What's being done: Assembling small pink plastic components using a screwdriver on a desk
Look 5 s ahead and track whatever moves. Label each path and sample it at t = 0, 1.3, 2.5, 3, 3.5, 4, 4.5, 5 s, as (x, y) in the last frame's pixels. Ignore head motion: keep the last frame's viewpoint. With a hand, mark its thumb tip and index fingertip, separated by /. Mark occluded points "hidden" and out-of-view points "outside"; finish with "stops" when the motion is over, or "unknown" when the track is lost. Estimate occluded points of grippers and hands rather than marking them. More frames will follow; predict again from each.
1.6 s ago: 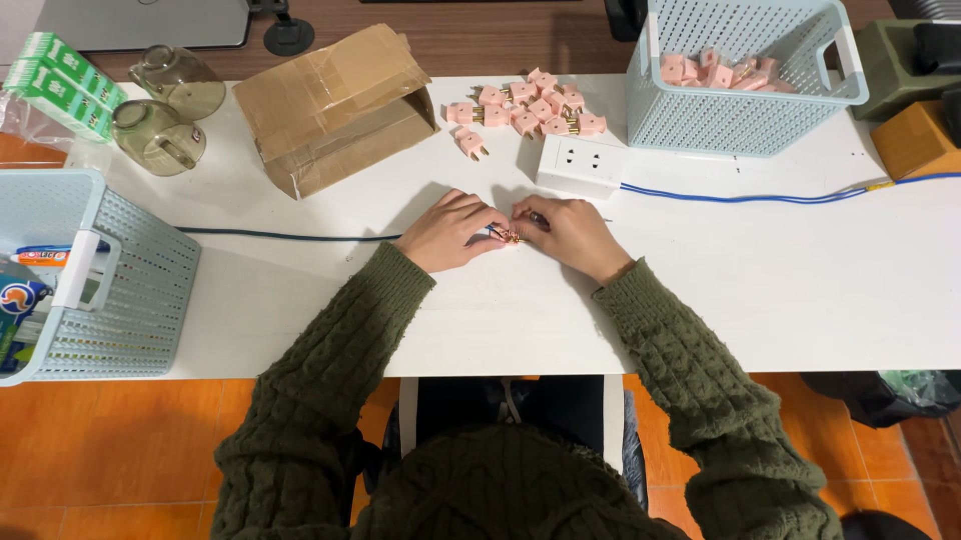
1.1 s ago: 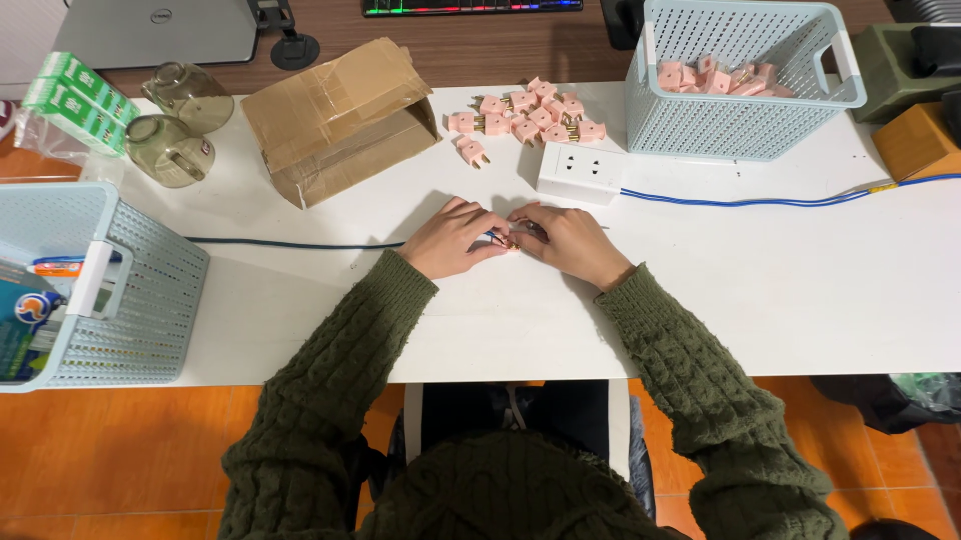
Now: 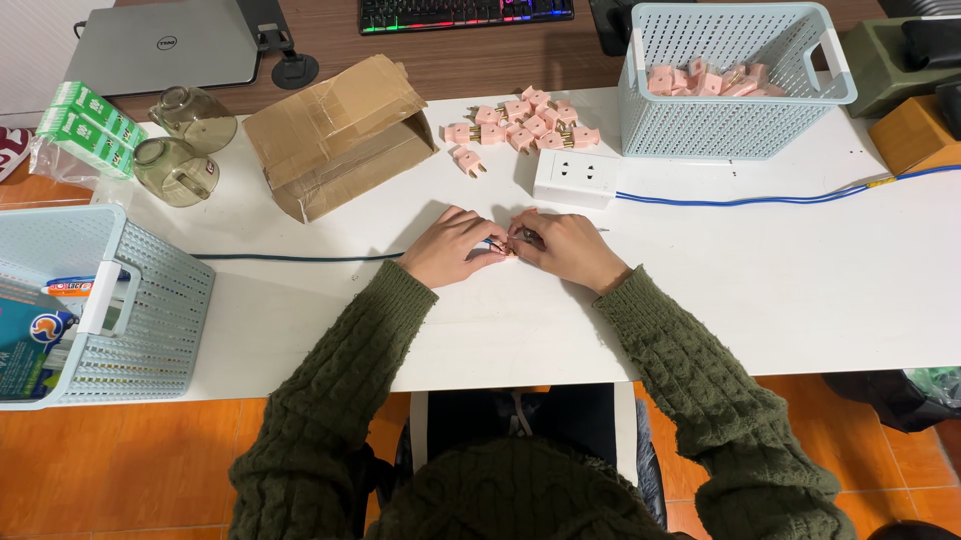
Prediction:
left hand: (502, 259)/(498, 242) (504, 258)/(500, 239) (502, 259)/(503, 234) (499, 247)/(497, 239) (498, 246)/(496, 241) (497, 244)/(495, 243) (480, 232)/(479, 230) (449, 211)/(457, 204)

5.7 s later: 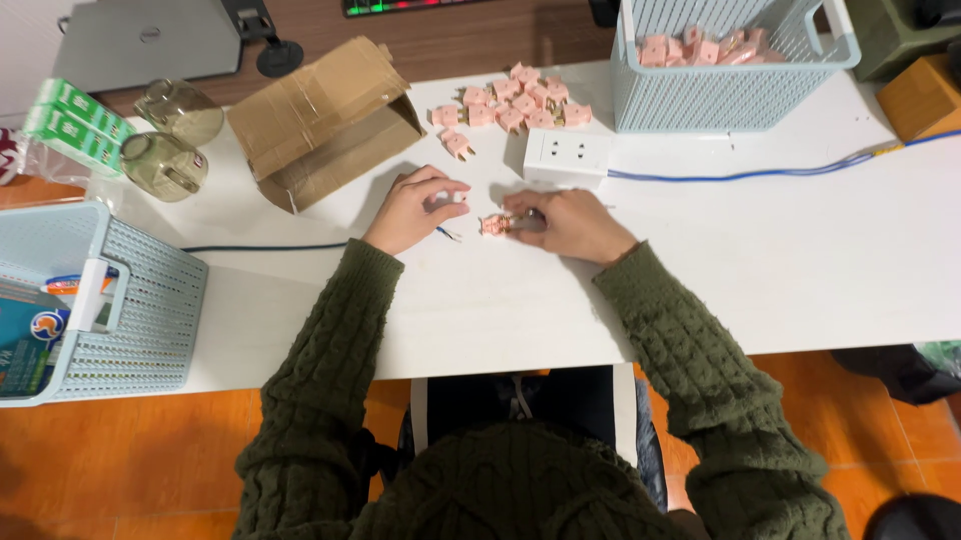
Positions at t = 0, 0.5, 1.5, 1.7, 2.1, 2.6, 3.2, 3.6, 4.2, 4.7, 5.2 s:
pink plug body with metal prongs: (494, 225) (507, 218) (504, 224) (511, 224) stops
clear-handled screwdriver: (532, 219) (540, 206) (552, 158) (552, 151) (553, 159) (533, 177) (527, 186) (525, 189) stops
left hand: (465, 213)/(465, 190) (506, 228)/(503, 206) (510, 237)/(506, 213) (513, 234)/(510, 219) (520, 239)/(518, 225) (518, 238)/(513, 226) (518, 240)/(506, 228) stops
right hand: (509, 240)/(508, 212) (525, 220)/(524, 209) (537, 160)/(535, 134) (540, 160)/(547, 124) (561, 148)/(558, 116) (530, 174)/(534, 146) (530, 179)/(524, 154) (527, 182)/(519, 160) (531, 181)/(517, 161) (532, 182)/(515, 163) (520, 194)/(518, 169)

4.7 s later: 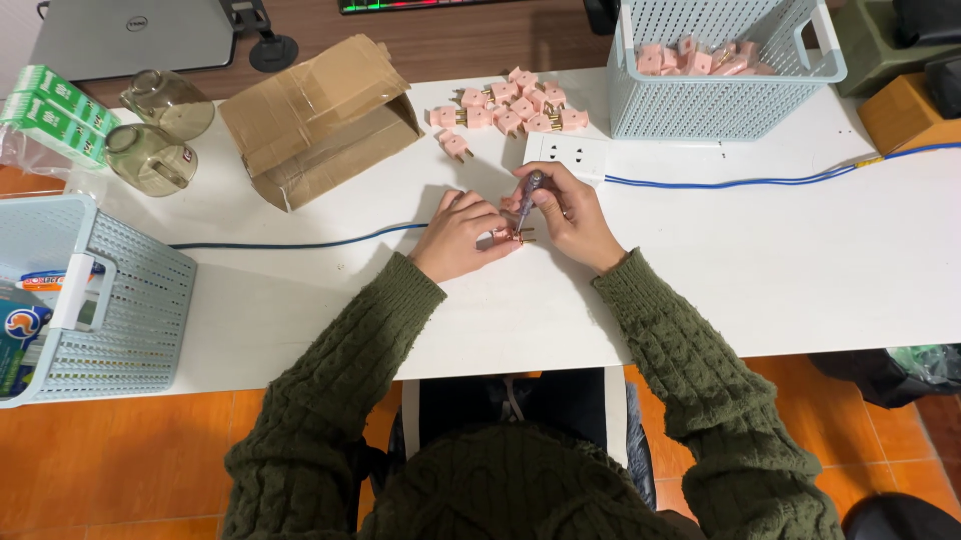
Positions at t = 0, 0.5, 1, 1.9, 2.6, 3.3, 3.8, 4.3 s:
right hand: (534, 188)/(517, 168) (520, 199)/(519, 174) (512, 208)/(506, 179) (510, 211)/(509, 185) (510, 208)/(507, 183) (516, 203)/(505, 180) (518, 203)/(505, 180) (509, 211)/(509, 180)

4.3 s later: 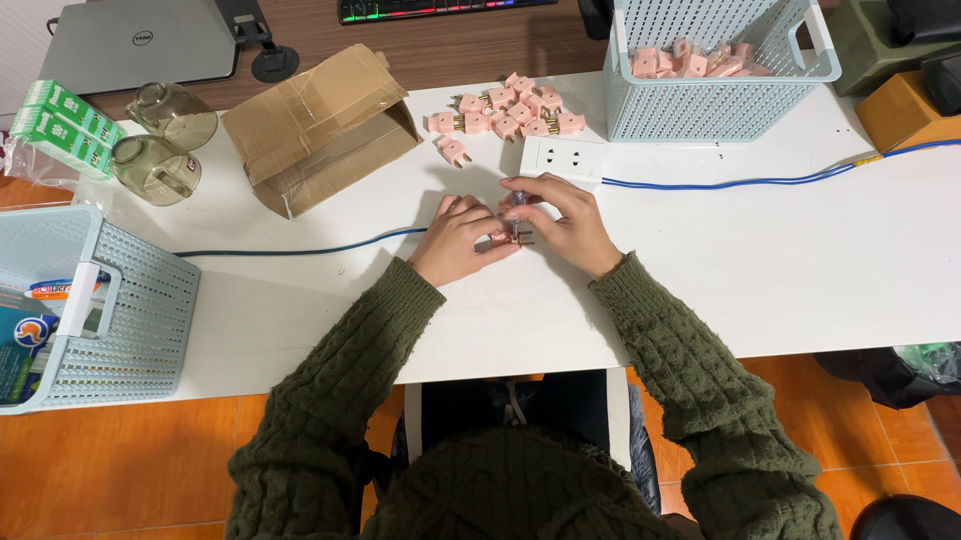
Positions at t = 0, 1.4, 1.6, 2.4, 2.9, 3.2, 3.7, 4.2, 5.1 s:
left hand: (516, 250)/(500, 238) (516, 250)/(500, 238) (515, 248)/(501, 236) (517, 251)/(499, 239) (516, 250)/(500, 239) (516, 249)/(500, 239) (516, 250)/(499, 239) (516, 251)/(499, 238) (480, 215)/(482, 200)
right hand: (506, 214)/(505, 183) (507, 211)/(505, 186) (506, 211)/(502, 188) (509, 210)/(516, 181) (505, 214)/(504, 189) (510, 209)/(508, 183) (507, 208)/(504, 184) (525, 192)/(526, 159) (509, 219)/(519, 200)

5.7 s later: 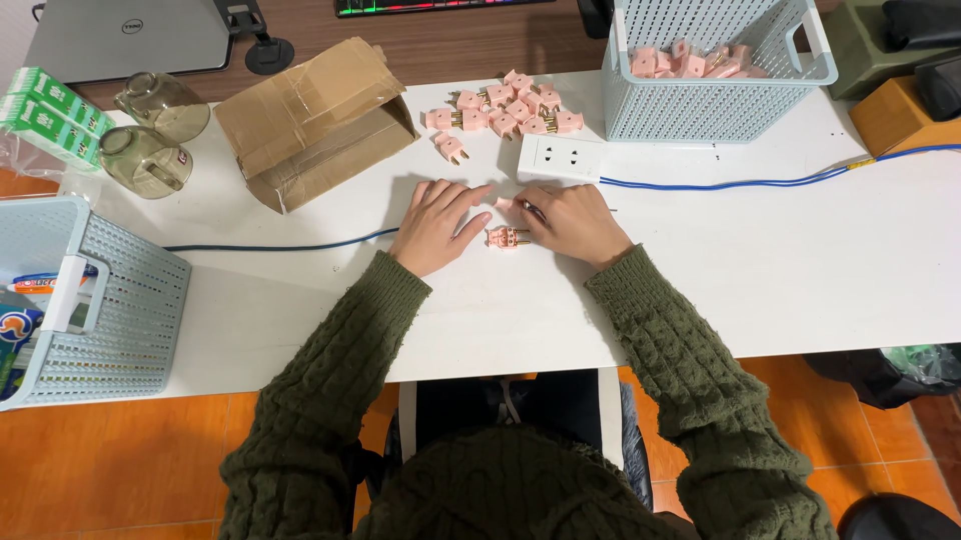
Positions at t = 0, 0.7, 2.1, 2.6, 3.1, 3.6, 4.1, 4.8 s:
pink plug body with metal prongs: (505, 237) (505, 237) (505, 237) (503, 234) (459, 175) (436, 158) (437, 159) (448, 163)
pink plug cover: (508, 206) (504, 217) (504, 234) (502, 231) (459, 172) (435, 157) (435, 158) (448, 161)
clear-handled screwdriver: (533, 212) (524, 212) (527, 231) (526, 225) (522, 202) (482, 227) (483, 225) (485, 207)
left hand: (487, 216)/(491, 192) (495, 216)/(486, 228) (470, 188)/(479, 203) (472, 192)/(477, 195) (456, 176)/(459, 155) (423, 164)/(423, 141) (424, 165)/(424, 142) (439, 168)/(438, 143)
right hand: (521, 211)/(526, 206) (496, 234)/(497, 201) (507, 253)/(506, 226) (500, 243)/(506, 220) (493, 217)/(500, 174) (463, 226)/(458, 222) (463, 223)/(459, 218) (470, 216)/(470, 208)

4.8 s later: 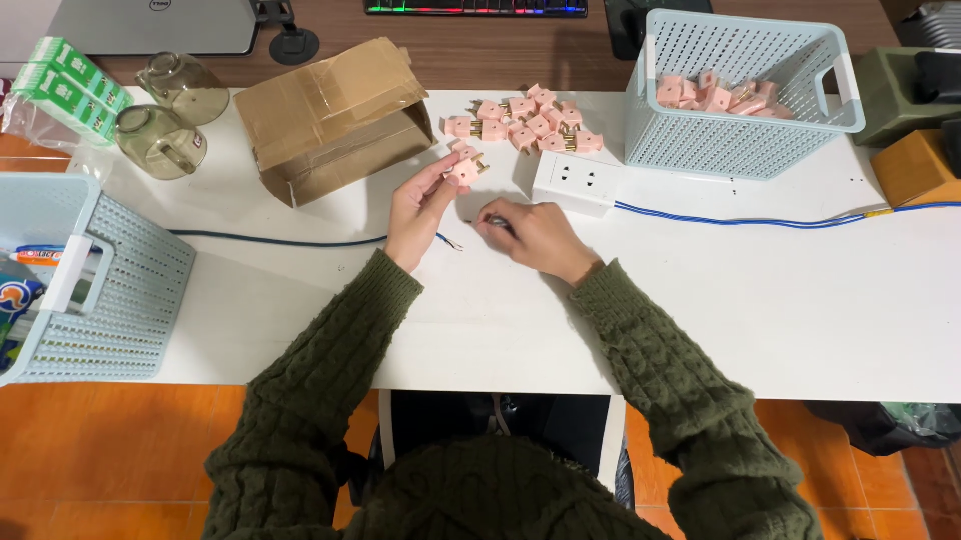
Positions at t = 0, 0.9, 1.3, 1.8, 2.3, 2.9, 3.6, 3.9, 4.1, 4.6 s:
pink plug body with metal prongs: (466, 174) (490, 196) (476, 180) (433, 152) (439, 158) (449, 165) (473, 187) (473, 189) (472, 189) (481, 189)
pink plug cover: (466, 172) (489, 194) (476, 179) (431, 150) (437, 158) (448, 163) (472, 187) (471, 189) (471, 188) (481, 189)
clear-handled screwdriver: (499, 222) (529, 199) (533, 192) (491, 216) (482, 217) (481, 210) (506, 202) (506, 201) (505, 200) (523, 189)
left hand: (456, 178)/(457, 153) (481, 202)/(486, 177) (476, 197)/(478, 178) (429, 162)/(426, 143) (435, 163)/(432, 147) (439, 166)/(447, 157) (466, 179)/(481, 187) (469, 183)/(480, 188) (469, 184)/(478, 187) (473, 191)/(480, 190)
right hand: (482, 229)/(483, 221) (493, 196)/(493, 190) (502, 186)/(497, 173) (469, 218)/(469, 208) (465, 219)/(469, 214) (465, 210)/(463, 205) (483, 192)/(478, 189) (482, 190)/(478, 188) (481, 191)/(478, 187) (482, 190)/(511, 161)

